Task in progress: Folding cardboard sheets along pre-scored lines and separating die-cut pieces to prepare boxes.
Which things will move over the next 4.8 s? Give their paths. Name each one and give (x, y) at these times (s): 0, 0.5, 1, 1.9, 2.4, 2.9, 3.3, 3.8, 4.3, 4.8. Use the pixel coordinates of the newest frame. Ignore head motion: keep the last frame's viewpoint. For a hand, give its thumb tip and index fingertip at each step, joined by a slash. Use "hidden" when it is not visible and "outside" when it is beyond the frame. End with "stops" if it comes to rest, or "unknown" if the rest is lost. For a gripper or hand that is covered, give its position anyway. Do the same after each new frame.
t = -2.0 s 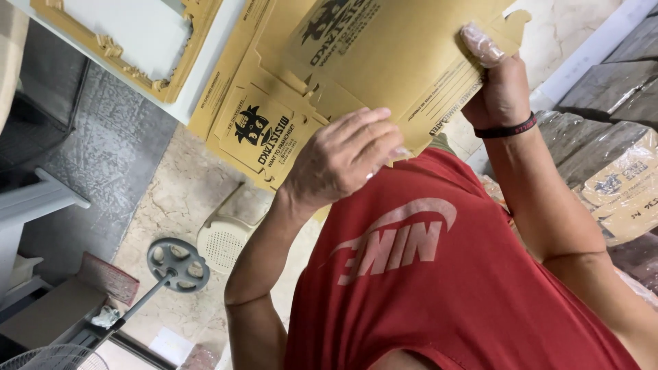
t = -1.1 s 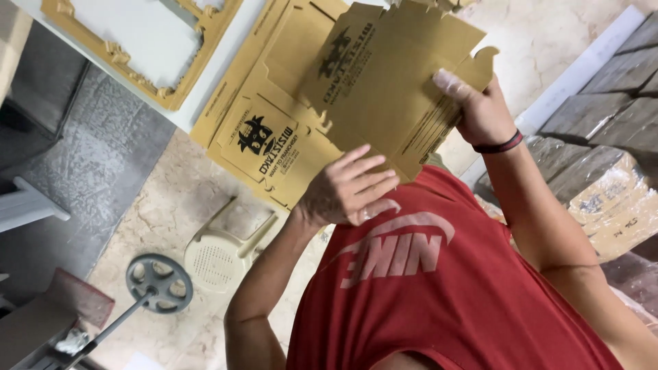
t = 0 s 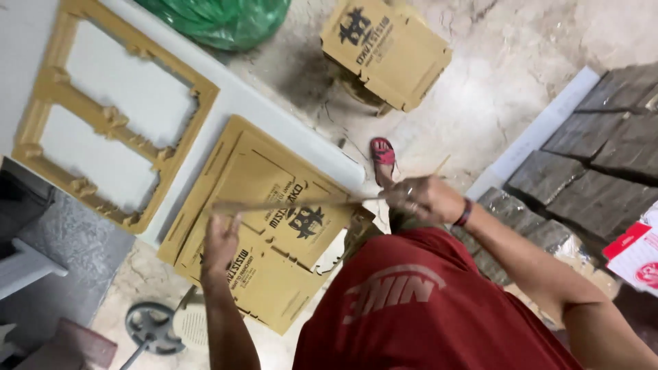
printed cardboard box blanks: (303, 203) (384, 57) (377, 63) (414, 97) (414, 97) (414, 97) (414, 97) hidden hidden hidden
stack of die-cut cardboard sheets: (272, 231) (272, 231) (272, 231) (272, 231) (272, 231) (281, 243) (284, 244) (275, 243) stops
left hand: (241, 217)/(233, 205) (325, 23)/(326, 4) (330, 37)/(327, 31) (316, 41)/(301, 30) (312, 277)/(305, 264) (303, 274)/(259, 272) (297, 278)/(257, 272) (300, 281)/(263, 265) (300, 289)/(266, 270) (303, 285)/(264, 270)
right hand: (398, 210)/(401, 212) (425, 67)/(425, 79) (425, 64)/(446, 42) (453, 63)/(446, 73) (358, 264)/(355, 254) (306, 293)/(305, 283) (304, 295)/(312, 291) (299, 289)/(311, 287) (302, 286)/(307, 279) (302, 289)/(302, 284)

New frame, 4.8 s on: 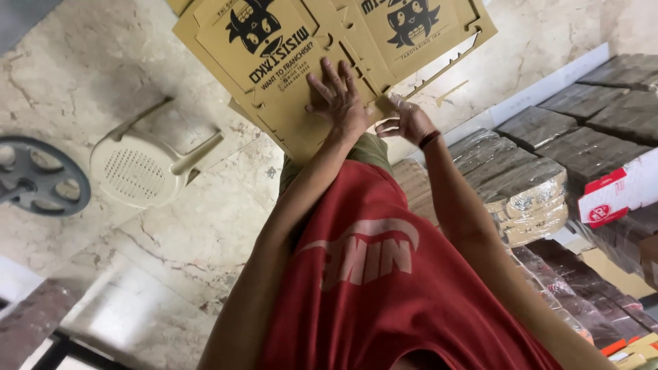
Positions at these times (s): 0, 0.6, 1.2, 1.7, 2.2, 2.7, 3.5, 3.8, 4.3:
stack of die-cut cardboard sheets: (339, 46) (339, 45) (347, 45) (349, 51) (331, 66) (302, 85) (288, 91) (284, 87) (286, 85)
left hand: (368, 108)/(339, 61) (356, 105)/(343, 60) (353, 110)/(341, 59) (360, 108)/(342, 57) (315, 115)/(341, 83) (291, 126)/(340, 117) (300, 135)/(336, 109) (290, 132)/(334, 115) (308, 127)/(336, 112)
right hand: (387, 100)/(377, 102) (379, 105)/(380, 107) (386, 102)/(373, 108) (375, 111)/(375, 125) (347, 141)/(344, 147) (325, 142)/(325, 155) (301, 161)/(296, 173) (302, 157)/(288, 166) (312, 155)/(303, 168)

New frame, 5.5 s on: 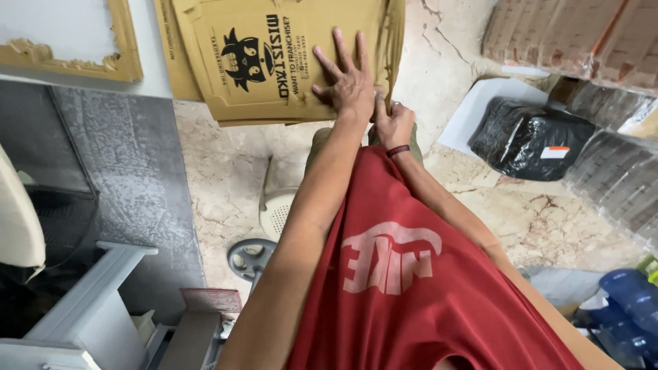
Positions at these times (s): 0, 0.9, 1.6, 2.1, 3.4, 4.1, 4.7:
stack of die-cut cardboard sheets: (293, 51) (299, 28) outside outside stops
left hand: (369, 89)/(359, 35) (359, 88)/(365, 52) (368, 72)/(341, 60) (337, 106)/(311, 129) (317, 106)/(311, 107) (308, 118)/(307, 121) (303, 126)/(300, 127)
right hand: (380, 94)/(395, 121) (381, 99)/(381, 113) (512, 42)/(517, 23) outside outside outside outside

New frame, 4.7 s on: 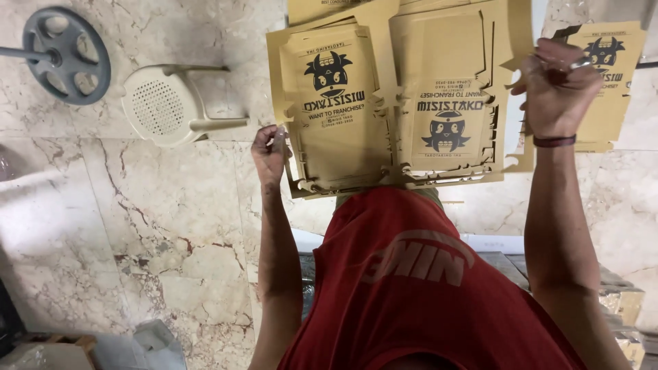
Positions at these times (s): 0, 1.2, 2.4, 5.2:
left hand: (282, 131)/(280, 129) (299, 68)/(292, 28) (280, 64)/(290, 32) unknown
right hand: (530, 56)/(528, 49) (472, 24)/outside (508, 126)/(517, 121) (503, 163)/(509, 161)

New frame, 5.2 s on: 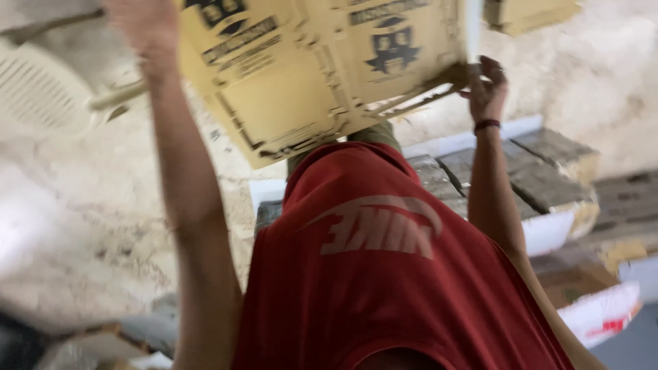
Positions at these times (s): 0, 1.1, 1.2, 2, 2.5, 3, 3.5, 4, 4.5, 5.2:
cardboard offcut frame: (319, 57) (316, 33) (313, 34) (319, 30) (323, 10) (332, 18) outside outside outside outside
right hand: (470, 66)/(476, 60) (453, 48)/(463, 48) (453, 47)/(464, 47) outside outside outside outside outside outside outside

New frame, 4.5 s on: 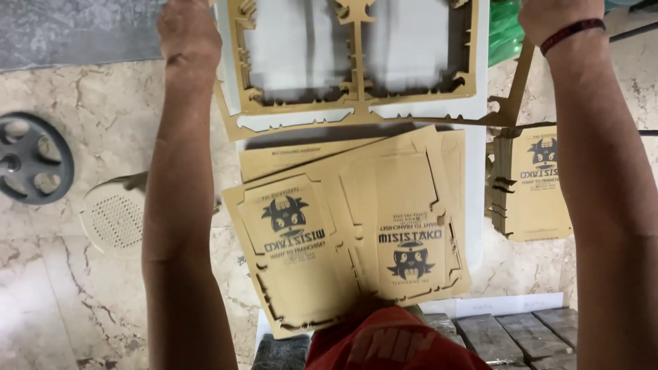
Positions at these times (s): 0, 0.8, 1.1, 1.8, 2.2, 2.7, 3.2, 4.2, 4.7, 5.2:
cardboard offcut frame: (358, 15) (357, 25) (362, 26) (278, 114) hidden hidden hidden hidden hidden hidden
left hand: (196, 24)/(201, 15) (234, 17)/outside (253, 19)/outside (290, 312)/(259, 302) (281, 312)/(270, 307) (275, 312)/(270, 310) (254, 321)/(254, 319) (255, 275)/(249, 245) (246, 289)/(255, 262) (247, 289)/(255, 261)
right hand: (523, 4)/outside (464, 4)/outside unknown

